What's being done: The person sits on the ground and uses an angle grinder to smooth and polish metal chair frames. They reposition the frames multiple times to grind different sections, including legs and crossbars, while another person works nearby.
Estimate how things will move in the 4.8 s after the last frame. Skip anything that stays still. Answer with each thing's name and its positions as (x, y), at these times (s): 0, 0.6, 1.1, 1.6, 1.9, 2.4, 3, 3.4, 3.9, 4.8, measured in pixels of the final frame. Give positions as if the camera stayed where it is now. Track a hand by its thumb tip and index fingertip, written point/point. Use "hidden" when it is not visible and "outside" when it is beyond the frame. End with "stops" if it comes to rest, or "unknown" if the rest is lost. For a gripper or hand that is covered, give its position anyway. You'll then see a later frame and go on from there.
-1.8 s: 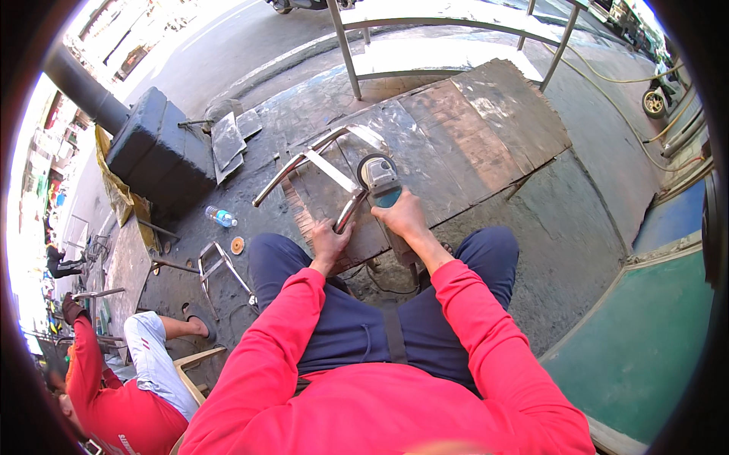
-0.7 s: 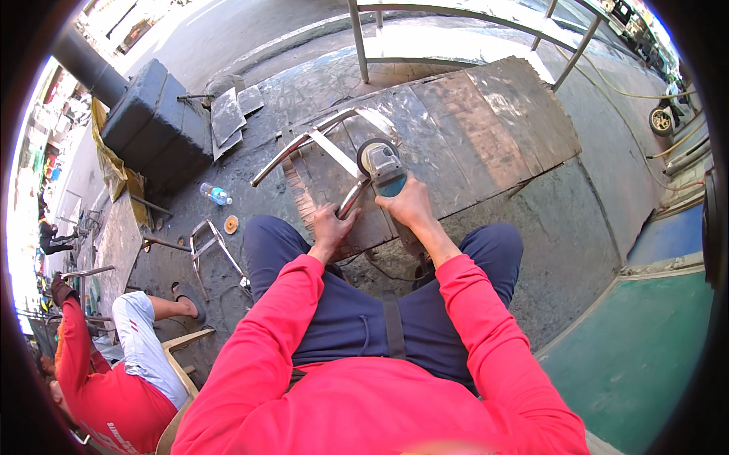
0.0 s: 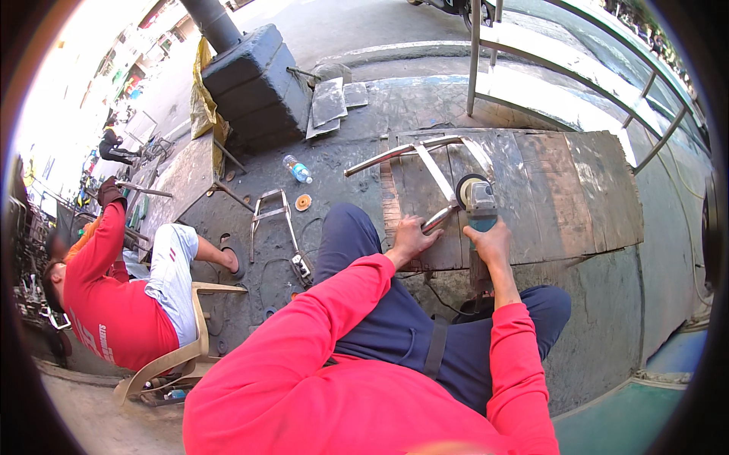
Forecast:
teal and silver angle grinder: (482, 221) (484, 220) (473, 217) (489, 207) (486, 207) (478, 207) (479, 209) (488, 215) (496, 220) (521, 215)
left hand: (442, 232)/(425, 228) (443, 233)/(424, 228) (432, 229)/(414, 228) (424, 214)/(408, 214) (426, 212)/(409, 213) (423, 217)/(405, 215) (423, 218)/(406, 218) (427, 225)/(412, 224) (435, 225)/(424, 225) (431, 232)/(417, 230)
right hand: (468, 226)/(485, 220) (467, 226)/(484, 220) (461, 227)/(483, 223) (474, 215)/(487, 214) (470, 215)/(485, 215) (463, 217)/(479, 211) (462, 217)/(478, 213) (469, 222)/(483, 220) (481, 215)/(488, 213) (512, 204)/(514, 203)

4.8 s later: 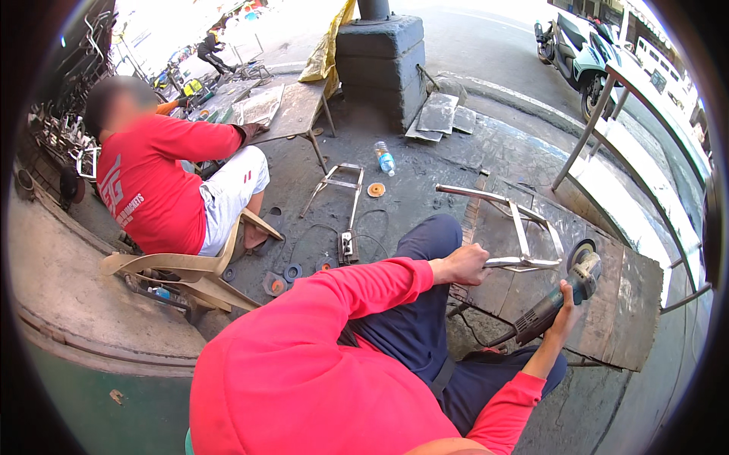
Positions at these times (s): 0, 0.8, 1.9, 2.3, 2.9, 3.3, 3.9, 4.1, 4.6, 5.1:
teal and silver angle grinder: (565, 296) (567, 298) (576, 297) (592, 278) (572, 290) (561, 297) hidden hidden hidden (589, 285)
left hand: (488, 273)/(477, 265) (517, 306)/(513, 291) (516, 310)/(515, 288) (560, 313)/(562, 296) (595, 373)/(604, 364) (586, 387)/(593, 379) (585, 400)/(596, 394) (581, 403)/(591, 398) (573, 410)/(585, 409) (552, 432)/(561, 435)
right hand: (564, 283)/(564, 283) (574, 284)/(567, 286) (584, 279)/(575, 278) (572, 282)/(571, 282) (582, 279)/(587, 282) (564, 270)/(570, 271) (563, 279)/(569, 280) (561, 282)/(567, 282) (559, 287)/(566, 288) (561, 290)/(567, 291)

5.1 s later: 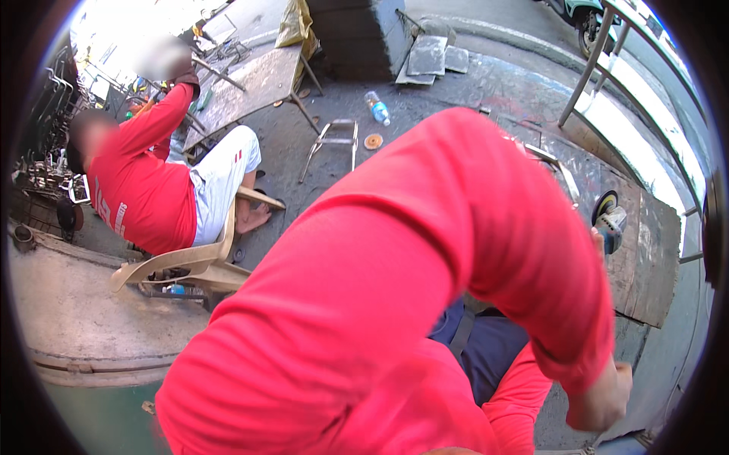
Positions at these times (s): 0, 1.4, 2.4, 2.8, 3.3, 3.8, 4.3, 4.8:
teal and silver angle grinder: (609, 233) (570, 250) (552, 243) (548, 242) (548, 243) (550, 243) (557, 248) (550, 249)
chrome tube frame with flat crossbars: (554, 167) (554, 167) (557, 182) (556, 179) (552, 178) (551, 177) (551, 179) (553, 183)
left hand: (575, 400)/(584, 402) (522, 280)/(526, 266) (494, 218)/(480, 211) (495, 216)/(482, 209) (494, 217)/(482, 210) (496, 220)/(481, 213) (495, 227)/(480, 219) (493, 228)/(477, 219)
right hand: (580, 238)/(587, 238) (579, 232)/(578, 233) (533, 244)/(549, 244) (533, 241)/(549, 241) (535, 240)/(550, 239) (536, 241)/(551, 239) (540, 246)/(554, 246) (535, 249)/(550, 249)

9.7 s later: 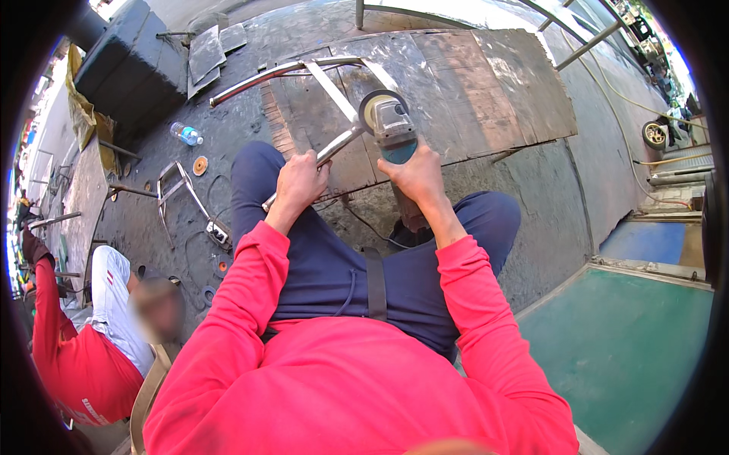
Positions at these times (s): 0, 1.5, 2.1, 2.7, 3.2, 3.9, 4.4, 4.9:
teal and silver angle grinder: (396, 146) (395, 138) (390, 135) (391, 136) (385, 129) (386, 132) (396, 141) (396, 132)
right hand: (381, 160)/(404, 146) (375, 153)/(400, 137) (371, 147)/(397, 132) (372, 147)/(399, 135) (367, 145)/(394, 131) (369, 146)/(394, 131) (377, 150)/(397, 137) (372, 142)/(394, 130)

